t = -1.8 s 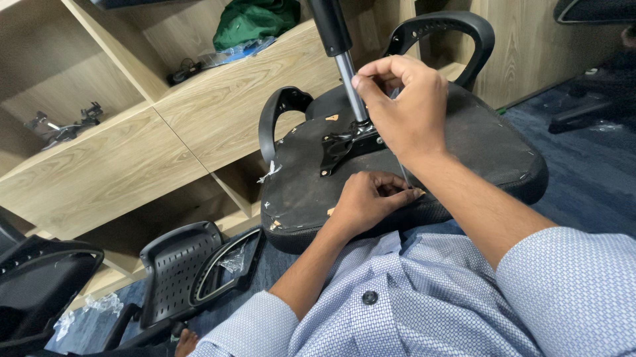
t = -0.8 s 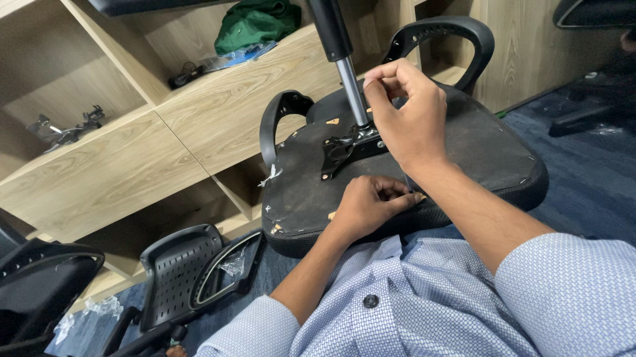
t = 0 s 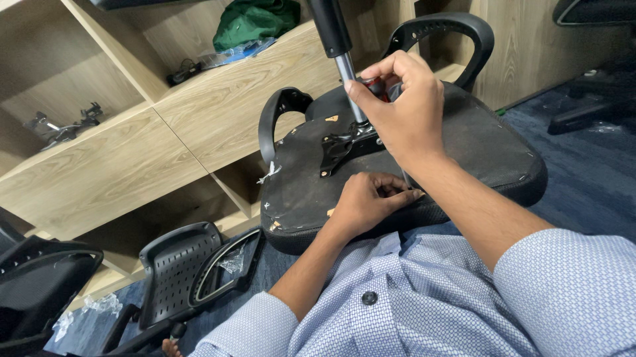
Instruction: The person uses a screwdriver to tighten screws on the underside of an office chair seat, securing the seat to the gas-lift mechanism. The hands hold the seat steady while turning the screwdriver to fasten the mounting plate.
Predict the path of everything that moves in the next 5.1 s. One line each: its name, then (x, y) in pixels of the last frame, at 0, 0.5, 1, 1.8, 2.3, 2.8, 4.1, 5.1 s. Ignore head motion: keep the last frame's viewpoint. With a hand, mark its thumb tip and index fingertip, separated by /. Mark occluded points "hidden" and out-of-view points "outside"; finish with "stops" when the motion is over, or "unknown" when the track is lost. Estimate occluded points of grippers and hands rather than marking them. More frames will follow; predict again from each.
red and black handled screwdriver: (377, 90) (389, 96) (383, 90) (384, 139) (391, 125) (397, 142) (396, 96) (386, 88)
right hand: (352, 86)/(367, 83) (371, 77)/(363, 79) (353, 83)/(368, 80) (350, 93)/(350, 85) (372, 73)/(367, 70) (372, 75)/(373, 76) (368, 74)/(379, 67) (362, 83)/(376, 75)

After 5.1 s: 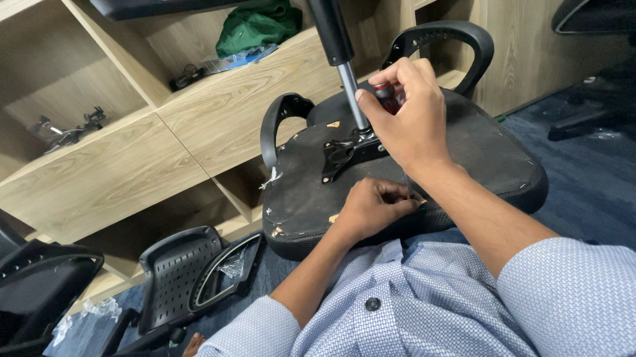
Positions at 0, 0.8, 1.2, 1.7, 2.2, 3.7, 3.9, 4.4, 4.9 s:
red and black handled screwdriver: (387, 97) (386, 102) (392, 110) (388, 104) (398, 100) (389, 103) stops
left hand: (416, 206)/(416, 197) (419, 204)/(405, 204) (419, 206)/(408, 204) (415, 206)/(412, 200) (418, 204)/(411, 202) (418, 203)/(409, 202) (418, 204)/(404, 203) stops
right hand: (363, 92)/(376, 84) (364, 94)/(370, 87) (375, 86)/(368, 86) (365, 89)/(372, 83) (372, 89)/(371, 84) (366, 87)/(366, 87) (368, 94)/(363, 86) (371, 97)/(368, 88) (367, 93)/(365, 87)

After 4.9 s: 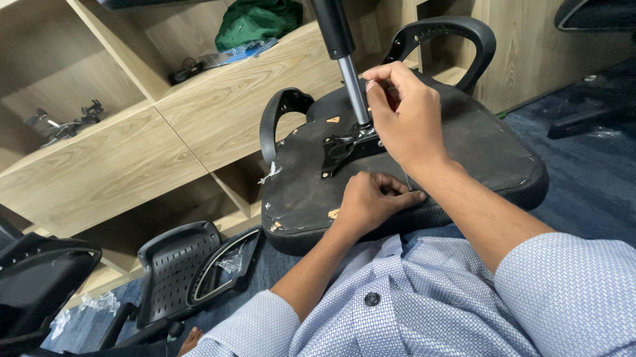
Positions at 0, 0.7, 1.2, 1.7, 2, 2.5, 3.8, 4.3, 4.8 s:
red and black handled screwdriver: (389, 98) (378, 96) (383, 96) (386, 97) (384, 97) (372, 98) stops
right hand: (368, 87)/(366, 81) (361, 95)/(364, 85) (366, 94)/(365, 86) (369, 90)/(367, 85) (364, 96)/(376, 85) (355, 98)/(363, 89) stops

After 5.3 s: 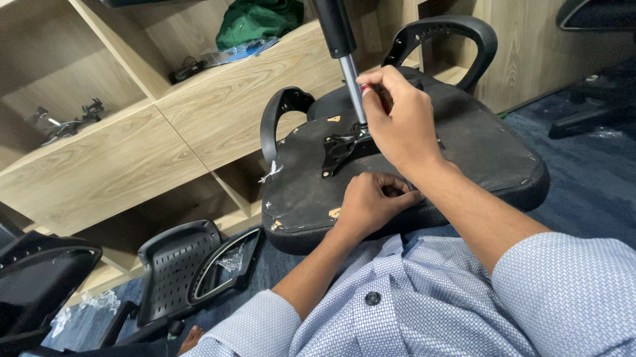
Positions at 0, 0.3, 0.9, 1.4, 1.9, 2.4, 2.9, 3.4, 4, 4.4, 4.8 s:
right hand: (365, 92)/(360, 87) (356, 96)/(359, 89) (362, 92)/(377, 88) (357, 95)/(364, 86) (356, 95)/(362, 92) (362, 87)/(367, 84) (362, 87)/(371, 86) (363, 93)/(371, 88) (363, 92)/(365, 85) (355, 90)/(370, 90) (354, 101)/(363, 90)

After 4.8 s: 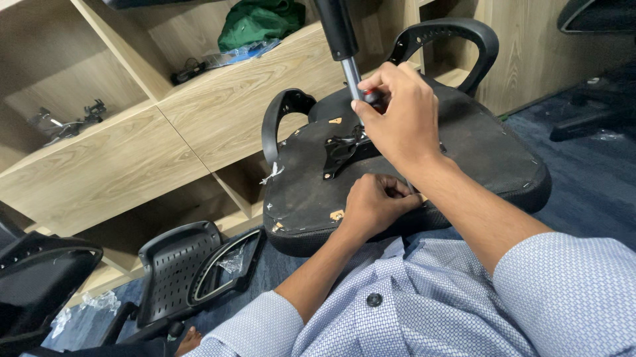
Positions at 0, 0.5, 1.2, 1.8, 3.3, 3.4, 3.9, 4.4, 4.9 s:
right hand: (358, 102)/(367, 91) (369, 87)/(372, 81) (367, 87)/(367, 90) (366, 90)/(369, 86) (363, 91)/(366, 92) (362, 90)/(365, 89) (359, 96)/(374, 91) (355, 99)/(364, 92) (368, 86)/(370, 90)

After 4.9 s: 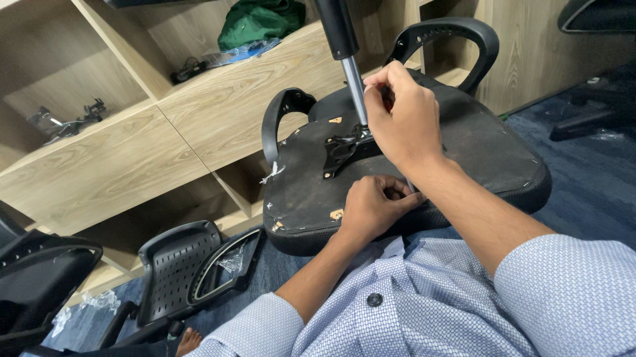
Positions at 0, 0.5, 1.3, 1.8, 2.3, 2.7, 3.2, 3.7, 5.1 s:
red and black handled screwdriver: (386, 98) (380, 99) (393, 156) (392, 163) (394, 175) (389, 168) (380, 159) (380, 166) (378, 165)
left hand: (422, 199)/(407, 203) (421, 200)/(408, 201) (382, 154)/(388, 161) (384, 153)/(387, 149) (383, 153)/(396, 160) (387, 147)/(394, 156) (373, 158)/(386, 158) (378, 146)/(387, 152) (375, 149)/(388, 155)
right hand: (368, 87)/(370, 90) (363, 99)/(370, 92) (406, 153)/(412, 133) (389, 178)/(408, 173) (386, 154)/(380, 167) (385, 177)/(408, 151) (380, 150)/(395, 157) (368, 175)/(396, 144) (372, 171)/(396, 151)

